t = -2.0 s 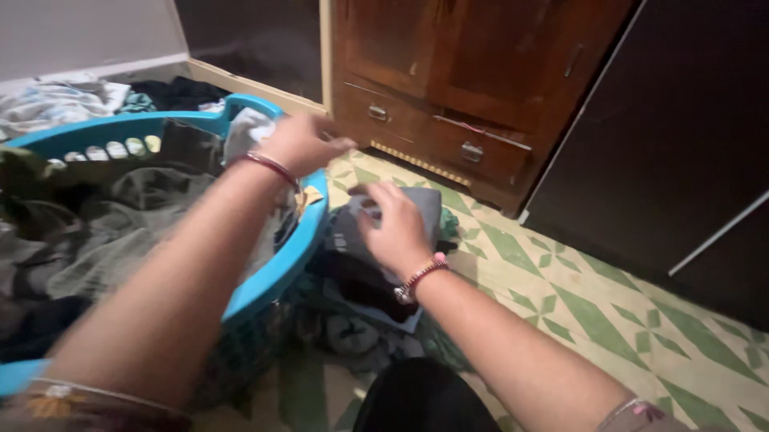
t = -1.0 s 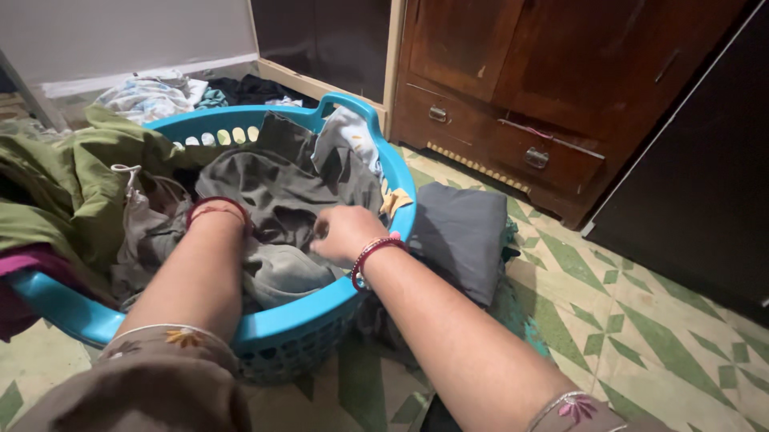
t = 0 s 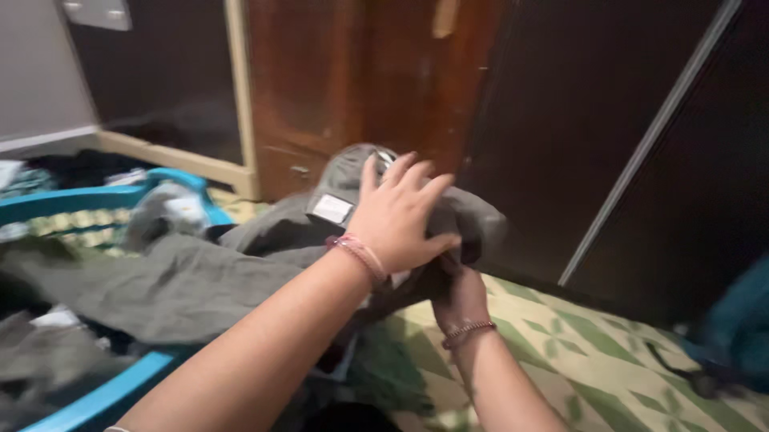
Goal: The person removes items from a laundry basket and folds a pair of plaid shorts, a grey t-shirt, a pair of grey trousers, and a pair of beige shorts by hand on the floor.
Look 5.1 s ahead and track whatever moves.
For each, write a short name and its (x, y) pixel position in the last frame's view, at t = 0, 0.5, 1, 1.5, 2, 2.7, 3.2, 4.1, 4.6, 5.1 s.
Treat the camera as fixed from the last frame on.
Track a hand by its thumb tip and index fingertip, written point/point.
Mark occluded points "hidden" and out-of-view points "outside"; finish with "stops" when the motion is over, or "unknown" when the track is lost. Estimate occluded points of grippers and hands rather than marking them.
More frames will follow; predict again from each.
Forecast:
grey trousers: (288, 258) (576, 365) (694, 389) (623, 365) (557, 332) (578, 352) (575, 342) (589, 331) (604, 342) (640, 317)
left hand: (451, 246)/(447, 182) (590, 305)/(578, 277) (614, 325)/(626, 255) (527, 256)/(526, 262) (565, 199)/(571, 205) (427, 234)/(443, 236) (423, 237)/(415, 232) (438, 232)/(432, 220) (462, 206)/(452, 209) (627, 205)/(596, 198)
right hand: (446, 252)/(437, 238) (736, 327)/(719, 307) outside/(764, 319) (667, 301)/(634, 302) (569, 357)/(580, 329) (742, 317)/(706, 298) (728, 307)/(719, 295) (749, 327)/(756, 326) outside (665, 238)/(673, 236)

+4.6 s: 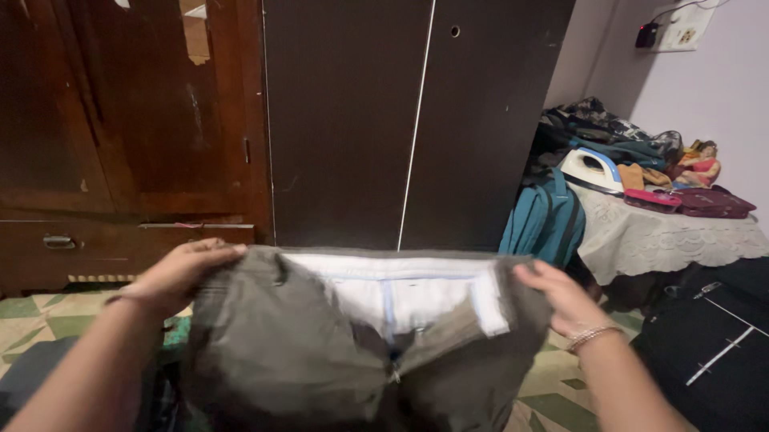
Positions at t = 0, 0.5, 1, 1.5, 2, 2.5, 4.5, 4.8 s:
grey trousers: (367, 354) (368, 325) (362, 328) (421, 233) (427, 84) (484, 148) (343, 400) (334, 409)
left hand: (232, 250)/(231, 254) (369, 212)/(348, 211) (381, 230)/(390, 190) (414, 186)/(368, 119) (416, 119)/(362, 83) (397, 289)/(373, 276) (174, 402)/(185, 379) (163, 399)/(180, 374)
right hand: (525, 268)/(519, 263) (407, 233)/(414, 229) (398, 243)/(403, 208) (433, 106)/(450, 50) outside outside (535, 404)/(534, 397) outside/(526, 425)

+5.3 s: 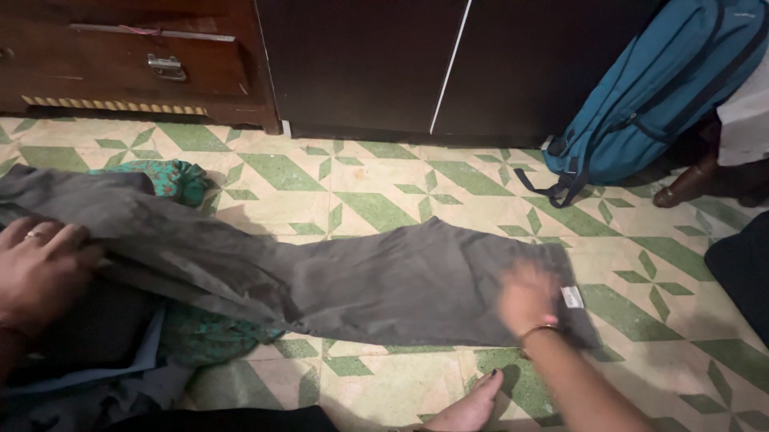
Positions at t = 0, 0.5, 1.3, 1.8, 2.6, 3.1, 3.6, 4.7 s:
grey trousers: (348, 286) (326, 289) (420, 286) (424, 292) (379, 287) (337, 304) (315, 293) (398, 313)
left hand: (95, 270)/(102, 251) (33, 275)/(51, 256) (314, 244)/(364, 207) (304, 312)/(284, 294) (248, 261)/(235, 253) (215, 265)/(219, 257) (183, 253)/(191, 248) (340, 314)/(320, 280)
right hand: (498, 297)/(502, 273) (325, 358)/(320, 326) (411, 281)/(387, 281) (473, 295)/(478, 301) (352, 326)/(359, 298) (362, 310)/(359, 260) (322, 336)/(325, 298) (458, 305)/(465, 303)

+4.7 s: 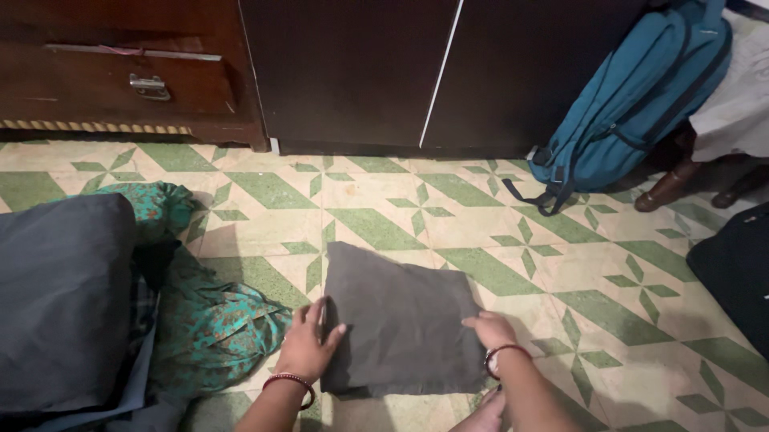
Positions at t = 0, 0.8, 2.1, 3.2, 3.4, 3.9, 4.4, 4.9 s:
grey trousers: (402, 324) (475, 286) (673, 394) stops
left hand: (343, 327)/(322, 293) (416, 286)/(395, 281) (461, 255)/(470, 245) outside unknown
right hand: (460, 314)/(467, 311) (527, 291)/(514, 296) (491, 318)/(486, 293) outside outside unknown

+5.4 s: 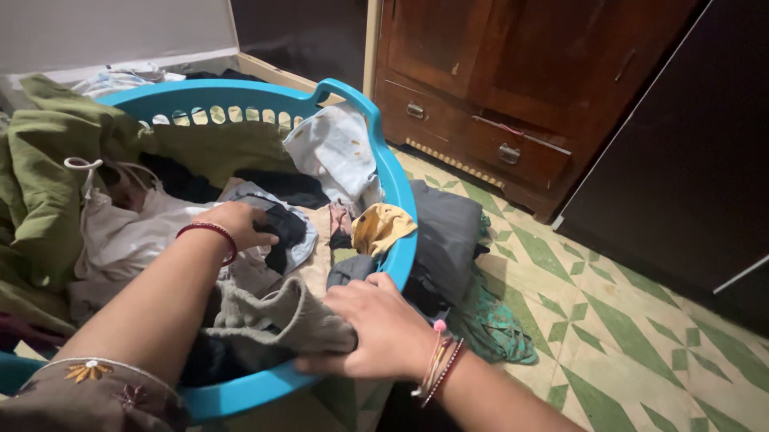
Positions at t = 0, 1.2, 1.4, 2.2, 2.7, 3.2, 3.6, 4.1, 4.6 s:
beige shorts: (315, 250) (294, 147) (368, 145) (673, 288) outside (639, 416) (652, 403) (679, 367) outside
grey-green garment with ribbed band: (274, 318) (250, 269) (250, 269) hidden hidden hidden hidden hidden hidden
blue plastic laundry basket: (204, 246) (217, 250) (383, 250) (383, 250) (383, 250) (383, 250) (383, 250) hidden hidden
left hand: (275, 242)/(264, 223) (252, 134)/(248, 132) (259, 50)/(266, 55) (686, 227)/(643, 228) (643, 411)/(621, 369) (614, 355)/(613, 347) (539, 337)/(534, 332) (717, 312)/(728, 320) (572, 406)/(585, 395)
right hand: (302, 377)/(323, 321) (295, 321)/(310, 256) (302, 322)/(308, 253) (649, 363)/(648, 332) (685, 402)/(692, 389) outside/(704, 425) (744, 412)/(703, 394) outside outside

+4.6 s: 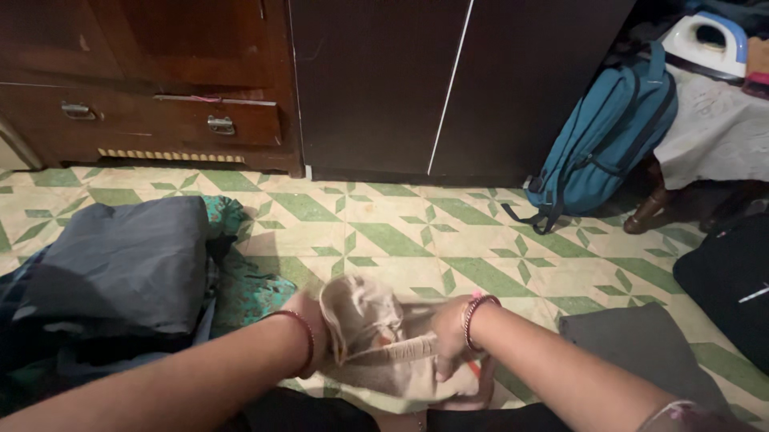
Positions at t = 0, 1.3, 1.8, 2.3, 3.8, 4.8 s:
beige shorts: (390, 348) (385, 338) (369, 253) (394, 280) (382, 226) (390, 300)
left hand: (315, 352)/(334, 329) (322, 310)/(299, 285) (325, 236)/(325, 241) (335, 258)/(310, 245) (327, 211)/(308, 204) (350, 342)/(340, 329)
right hand: (446, 365)/(457, 341) (422, 304)/(423, 296) (439, 256)/(432, 254) (460, 257)/(463, 247) (444, 207)/(470, 223) (387, 343)/(394, 328)

